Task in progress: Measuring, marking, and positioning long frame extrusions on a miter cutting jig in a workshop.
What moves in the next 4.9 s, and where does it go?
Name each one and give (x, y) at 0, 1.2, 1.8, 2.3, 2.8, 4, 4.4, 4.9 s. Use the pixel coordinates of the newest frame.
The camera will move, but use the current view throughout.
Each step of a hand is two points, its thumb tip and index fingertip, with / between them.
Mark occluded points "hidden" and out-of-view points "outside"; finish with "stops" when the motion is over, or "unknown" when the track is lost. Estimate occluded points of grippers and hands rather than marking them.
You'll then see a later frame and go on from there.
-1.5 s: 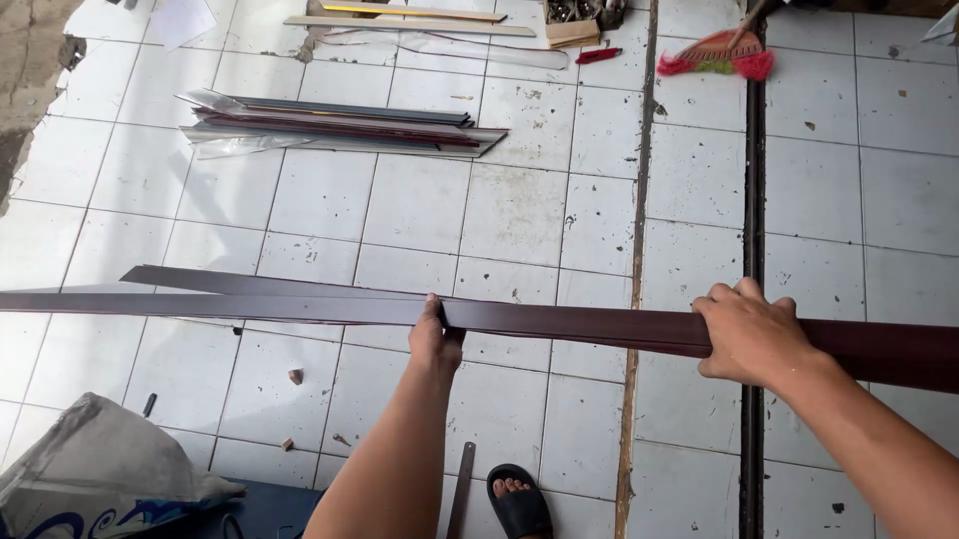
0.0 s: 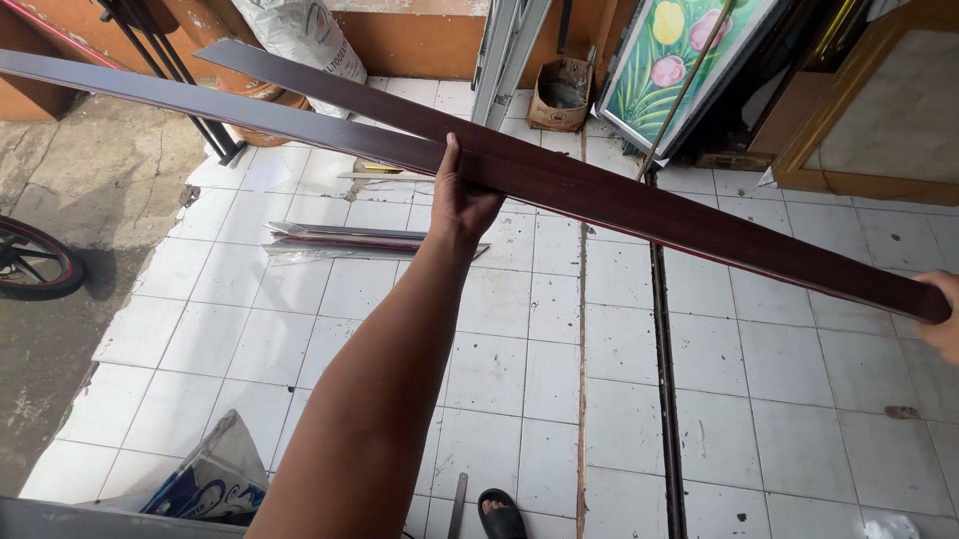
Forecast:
long maroon frame moulding: (472, 168) (70, 339) (236, 268) (207, 301) (123, 295) (54, 339) outside outside
shorter maroon mitered moulding: (554, 177) (170, 375) (384, 300) (321, 289) (273, 289) (170, 337) (137, 356) outside
left hand: (452, 131)/(472, 131) (71, 373)/(85, 375) (227, 309)/(266, 284) (209, 320)/(180, 318) (94, 308)/(73, 316) outside outside outside
right hand: (912, 323)/(904, 289) (643, 258)/(610, 238) (759, 260)/(744, 237) (725, 243)/(713, 213) (675, 281)/(660, 252) (546, 289)/(539, 280) (514, 265)/(503, 250) (390, 325)/(365, 315)

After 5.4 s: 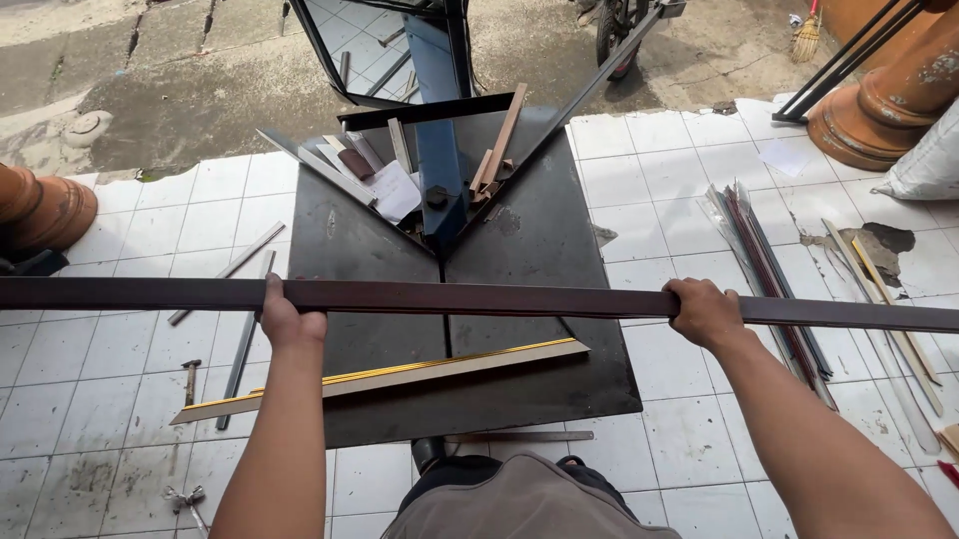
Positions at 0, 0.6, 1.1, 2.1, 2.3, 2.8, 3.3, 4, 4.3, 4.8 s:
long maroon frame moulding: (479, 298) (419, 330) (448, 327) (413, 321) (413, 321) (405, 326) (410, 349) (427, 319) stops
shorter maroon mitered moulding: (554, 307) (474, 319) hidden hidden hidden hidden hidden (478, 343) (474, 342) (467, 343)
black pen: (565, 326) hidden hidden (489, 347) (443, 390) (438, 384) stops
left hand: (270, 276)/(276, 286) (277, 335)/(266, 360) (413, 382)/(413, 350) (424, 384)/(423, 351) (407, 390)/(405, 361) (374, 379)/(373, 358) (363, 371)/(357, 342) (341, 342)/(346, 320) (364, 348)/(357, 318) (426, 395)/(422, 362)
right hand: (678, 318)/(667, 293) (617, 300)/(602, 285) (607, 310)/(598, 267) (511, 350)/(507, 346) (461, 396)/(457, 389) (491, 325)/(470, 300) (519, 346)/(504, 320) (602, 293)/(594, 281) (519, 319)/(512, 291) (506, 349)/(499, 327)

